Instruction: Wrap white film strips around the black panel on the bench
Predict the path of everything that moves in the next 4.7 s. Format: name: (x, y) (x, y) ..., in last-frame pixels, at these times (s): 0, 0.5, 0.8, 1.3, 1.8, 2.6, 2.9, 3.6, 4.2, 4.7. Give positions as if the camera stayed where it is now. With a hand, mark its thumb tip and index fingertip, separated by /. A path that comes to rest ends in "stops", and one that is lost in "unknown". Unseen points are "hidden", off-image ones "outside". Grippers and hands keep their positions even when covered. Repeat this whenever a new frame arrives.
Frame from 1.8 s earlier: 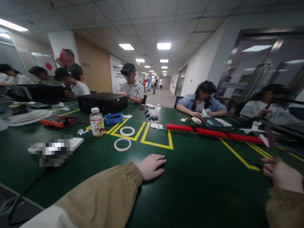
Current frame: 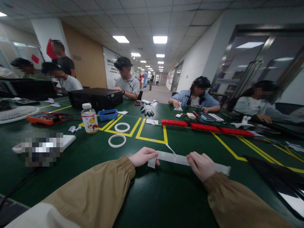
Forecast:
white film strip: (182, 160) (172, 148) (173, 145) (179, 147) (172, 150) (168, 159) (168, 160) (169, 161) (169, 162) (171, 165)
left hand: (160, 155)/(160, 161) (154, 142)/(151, 149) (154, 142)/(151, 147) (152, 142)/(153, 144) (148, 142)/(150, 145) (157, 153)/(158, 154) (158, 154)/(159, 148) (157, 152)/(157, 143) (156, 157)/(159, 148) (158, 158)/(161, 153)
right hand: (188, 156)/(189, 159) (183, 161)/(179, 156) (183, 155)/(182, 147) (193, 150)/(191, 153) (185, 156)/(181, 151) (178, 163)/(177, 165) (178, 164)/(176, 166) (178, 165)/(178, 167) (179, 167)/(179, 169) (193, 158)/(193, 157)

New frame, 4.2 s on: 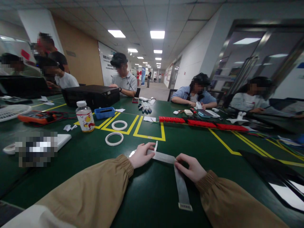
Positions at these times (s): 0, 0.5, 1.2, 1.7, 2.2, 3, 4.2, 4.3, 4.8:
black panel: (275, 175) (275, 175) (270, 169) (198, 149) (183, 151) (158, 154) stops
left hand: (154, 154)/(157, 145) (156, 155)/(159, 150) (156, 156)/(161, 154) (156, 151)/(159, 144) (152, 150)/(155, 141) (149, 156)/(151, 147) (157, 174)/(153, 152) (156, 171)/(154, 152) (156, 171)/(153, 156)
right hand: (176, 163)/(177, 165) (191, 154)/(191, 153) (244, 164)/(248, 164) (183, 151)/(181, 145) unknown

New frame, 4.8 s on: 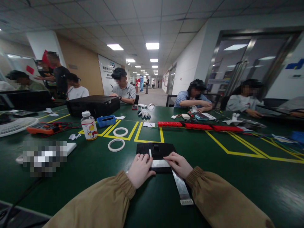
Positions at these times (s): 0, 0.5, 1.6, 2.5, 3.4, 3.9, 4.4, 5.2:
white film strip: (162, 163) (161, 164) (163, 159) (173, 151) hidden hidden (230, 151) (230, 151)
black panel: (157, 156) (157, 156) (162, 153) (183, 147) hidden hidden (248, 156) (248, 156)
left hand: (156, 173)/(153, 159) (156, 173)/(153, 163) (157, 165)/(159, 160) (154, 168)/(159, 168) (154, 168)/(157, 168) (154, 168)/(158, 168) (152, 164)/(156, 163) (154, 164)/(156, 165)
right hand: (168, 160)/(163, 159) (167, 162)/(163, 157) (158, 168)/(160, 148) (175, 159)/(179, 146) unknown

